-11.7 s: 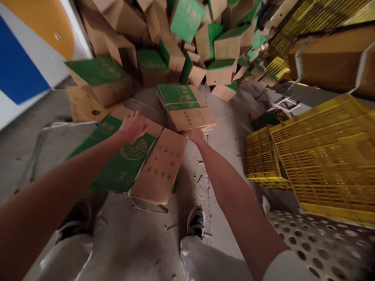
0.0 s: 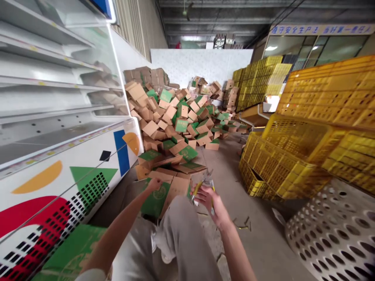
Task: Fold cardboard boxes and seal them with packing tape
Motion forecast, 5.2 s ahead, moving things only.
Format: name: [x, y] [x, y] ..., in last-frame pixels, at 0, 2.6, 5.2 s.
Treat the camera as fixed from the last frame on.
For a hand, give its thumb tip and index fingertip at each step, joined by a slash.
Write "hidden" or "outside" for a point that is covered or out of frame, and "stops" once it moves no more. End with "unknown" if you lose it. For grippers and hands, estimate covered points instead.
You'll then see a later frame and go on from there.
stack of flattened green-brown boxes: [167, 194] [166, 179] hidden
yellow-handled cutters: [204, 190] [269, 253] [187, 169]
left hand: [163, 181]/[160, 185] [162, 157]/[159, 162] unknown
right hand: [202, 185]/[194, 186] [281, 259]/[262, 254] [183, 167]/[184, 169]

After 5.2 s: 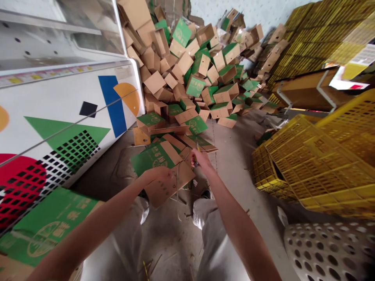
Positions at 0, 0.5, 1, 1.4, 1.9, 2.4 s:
yellow-handled cutters: [197, 156] [188, 158] [122, 162] hidden hidden hidden
packing strap: hidden hidden [171, 178] [167, 190] [173, 187] [177, 188]
right hand: [191, 151]/[192, 154] [183, 150]/[185, 158] [163, 158]/[160, 163] [158, 166]/[156, 171] [178, 179]/[181, 182] [174, 181]/[180, 191]

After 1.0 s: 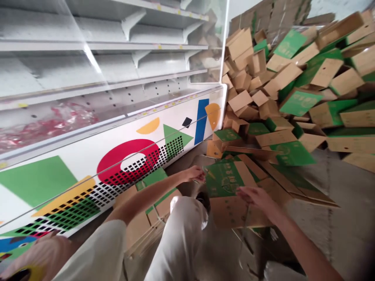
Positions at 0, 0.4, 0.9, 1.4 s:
packing strap: [246, 215] [239, 226] [241, 226] [244, 231]
left hand: [206, 177]/[207, 177] [170, 173]/[169, 176] [181, 198]/[182, 197] [185, 193]/[186, 191]
right hand: [240, 186]/[235, 190] [232, 192]/[229, 197] [250, 220]/[253, 227] [241, 219]/[247, 237]

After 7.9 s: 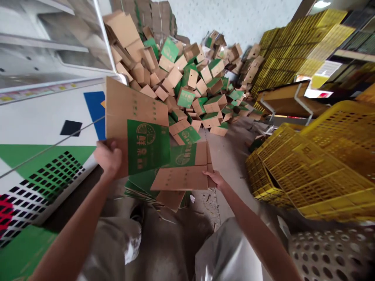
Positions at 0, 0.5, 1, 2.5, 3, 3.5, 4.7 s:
small stack of flattened boxes: [183, 168] [177, 179] [170, 191] [179, 187] [170, 181] stops
flattened green-brown cardboard box: [138, 129] [141, 139] [154, 154] [161, 183] [163, 180] [162, 189] [162, 189]
left hand: [114, 144]/[108, 141] [107, 148]/[106, 148] [120, 148]/[122, 147] [138, 160]/[134, 161] [143, 167]/[141, 166] [173, 160]/[172, 160] [174, 158]/[173, 156]

